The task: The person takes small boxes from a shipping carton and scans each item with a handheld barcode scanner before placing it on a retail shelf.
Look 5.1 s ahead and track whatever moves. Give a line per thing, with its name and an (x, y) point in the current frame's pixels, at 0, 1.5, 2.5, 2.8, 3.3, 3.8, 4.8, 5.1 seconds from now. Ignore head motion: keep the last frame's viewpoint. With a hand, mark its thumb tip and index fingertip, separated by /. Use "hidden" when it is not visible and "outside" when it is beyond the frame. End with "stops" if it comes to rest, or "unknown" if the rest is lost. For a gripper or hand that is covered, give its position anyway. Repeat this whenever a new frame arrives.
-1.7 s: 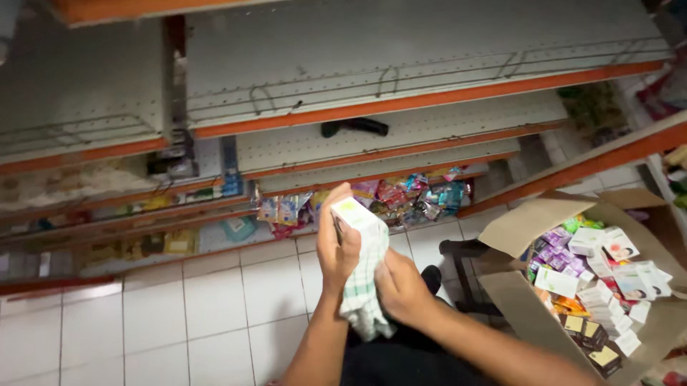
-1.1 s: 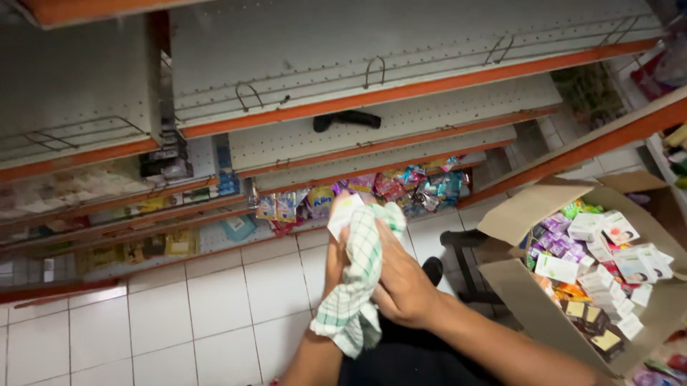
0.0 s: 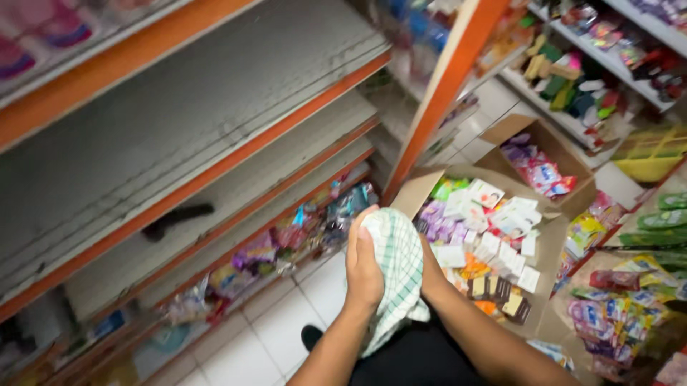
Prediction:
white and green soap box: (370, 228) (435, 238) (343, 335) (355, 323) (346, 302) (265, 345) outside outside
green and white checked cloth: (395, 273) (449, 251) (370, 304) (367, 301) (485, 254) (454, 256) hidden hidden
black handheld barcode scanner: (175, 220) (175, 220) (175, 220) (175, 220) (175, 220) (175, 220) (173, 224) (185, 229)
left hand: (363, 230)/(376, 210) (426, 227)/(414, 205) (300, 331)/(327, 298) (324, 311)/(338, 291) (318, 296)/(316, 283) (232, 345)/(251, 318) outside outside
right hand: (389, 244)/(381, 224) (440, 239)/(431, 222) (372, 292)/(355, 290) (383, 315)/(373, 318) (524, 200)/(516, 189) (367, 260)/(363, 246) (187, 232)/(189, 221) (201, 235)/(199, 221)

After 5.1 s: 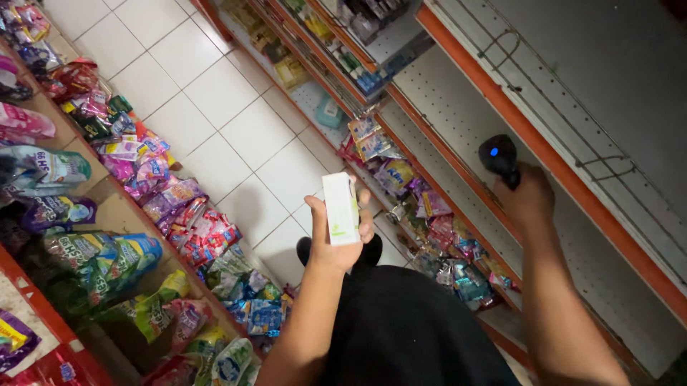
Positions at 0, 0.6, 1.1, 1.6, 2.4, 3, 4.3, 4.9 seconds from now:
white and green soap box: (341, 208) (342, 187) (277, 166) (264, 129) (276, 123) (284, 99) outside outside
black handheld barcode scanner: (501, 162) (437, 213) (347, 197) (302, 179) (458, 120) (486, 125) (454, 126) (454, 126)
left hand: (304, 202)/(349, 185) (320, 177)/(354, 160) (253, 143)/(292, 136) (245, 106)/(274, 111) (263, 105)/(284, 106) (270, 94)/(286, 75) outside outside
right hand: (497, 182)/(510, 176) (433, 246)/(437, 212) (344, 229)/(345, 194) (296, 207)/(301, 176) (444, 132)/(463, 129) (482, 130)/(506, 120) outside outside

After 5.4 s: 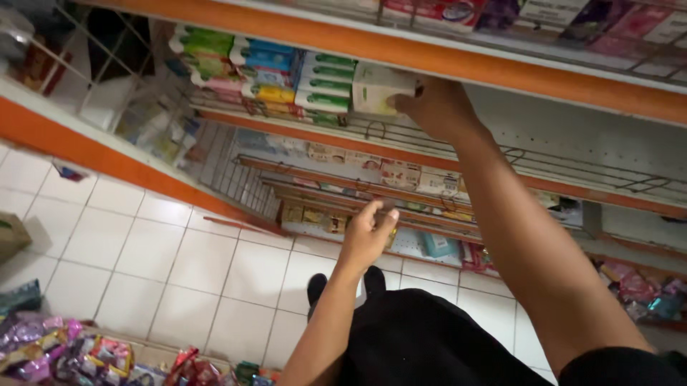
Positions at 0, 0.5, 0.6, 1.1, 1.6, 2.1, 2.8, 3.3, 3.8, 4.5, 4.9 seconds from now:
left hand: (396, 215)/(392, 210) (343, 212)/(344, 208) (339, 214)/(341, 213) (318, 222)/(322, 220) (338, 242)/(340, 236) (497, 336)/(496, 334) outside outside outside outside outside
right hand: (391, 101)/(401, 72) (377, 115)/(396, 52) (375, 113)/(394, 53) (378, 104)/(400, 59) (386, 106)/(418, 58) (508, 371)/(511, 359) outside outside outside outside outside

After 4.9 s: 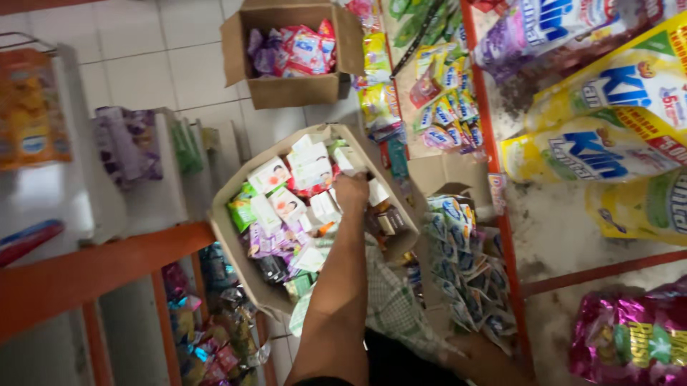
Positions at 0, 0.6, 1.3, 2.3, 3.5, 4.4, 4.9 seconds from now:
white and green soap box: hidden (338, 219) (360, 304) (351, 369) (317, 349) (313, 317) (309, 302)
green and white checked cloth: (389, 300) (389, 292) (378, 274) (327, 301) (336, 326) (352, 288) (343, 275)
left hand: (363, 170)/(342, 177) (341, 235)/(334, 231) (365, 327)/(366, 304) (308, 355)/(337, 325) (290, 355)/(301, 333) (297, 316)/(294, 298) (285, 327)/(288, 291)
right hand: (445, 352)/(449, 362) (429, 327)/(421, 323) (385, 275)/(373, 260) (320, 378)/(316, 354) (328, 350)/(328, 346) (370, 356)/(366, 333) (378, 369)/(348, 331)

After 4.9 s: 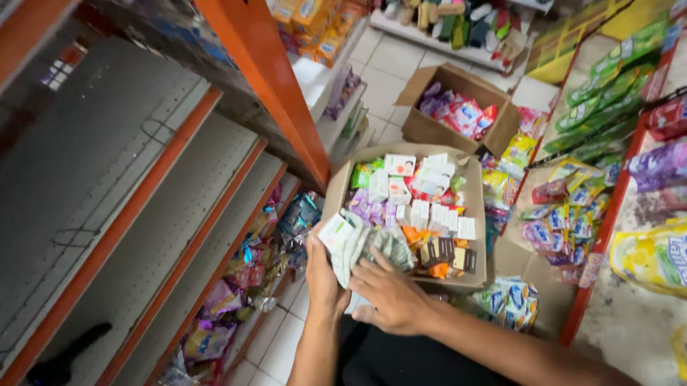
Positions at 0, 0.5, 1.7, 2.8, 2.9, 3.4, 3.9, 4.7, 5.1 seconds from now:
white and green soap box: (337, 236) (372, 274) (357, 226) (395, 232) (385, 237) (394, 233) (363, 232) outside outside
green and white checked cloth: (368, 249) (356, 234) (399, 229) (377, 229) (375, 227) (375, 231) (422, 244) (394, 261) (394, 261)
left hand: (312, 235)/(330, 219) (360, 247)/(369, 240) (328, 225)/(352, 206) (380, 228)/(400, 220) (368, 223)/(388, 214) (378, 226)/(389, 214) (339, 231)/(360, 215) outside outside
right hand: (350, 311)/(347, 276) (380, 221)/(360, 228) (386, 287)/(384, 237) (414, 237)/(407, 224) (405, 260)/(398, 248) (400, 260)/(407, 215) (454, 226)/(457, 207) (294, 342)/(288, 331) outside

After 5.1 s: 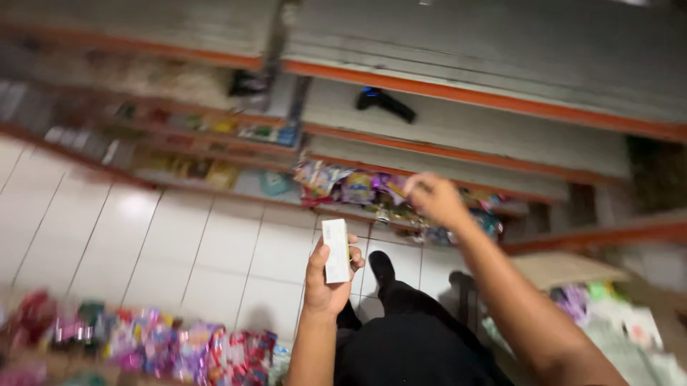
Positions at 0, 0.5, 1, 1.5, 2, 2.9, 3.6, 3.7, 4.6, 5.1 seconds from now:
white and green soap box: (336, 251) (314, 264) (329, 234) (327, 225) (306, 236) (294, 243) (292, 230) (295, 219) (293, 201) (219, 191)
black handheld barcode scanner: (383, 104) (385, 96) (385, 93) (382, 132) (339, 208) (328, 181) (417, 92) (420, 92) (419, 99) (353, 101)
left hand: (322, 248)/(341, 229) (303, 265)/(309, 243) (320, 237)/(317, 215) (320, 225)/(314, 208) (304, 236)/(296, 217) (290, 243)/(285, 226) (269, 231)/(290, 206) (265, 224)/(289, 196) (285, 206)/(282, 193) (219, 202)/(209, 190)
right hand: (412, 193)/(410, 190) (386, 113)/(400, 81) (386, 105)/(388, 78) (392, 150)/(391, 131) (369, 229)/(344, 207) (355, 197)/(339, 174) (427, 103)/(439, 82) (427, 104)/(438, 82) (431, 111)/(443, 88) (240, 197)/(231, 178)

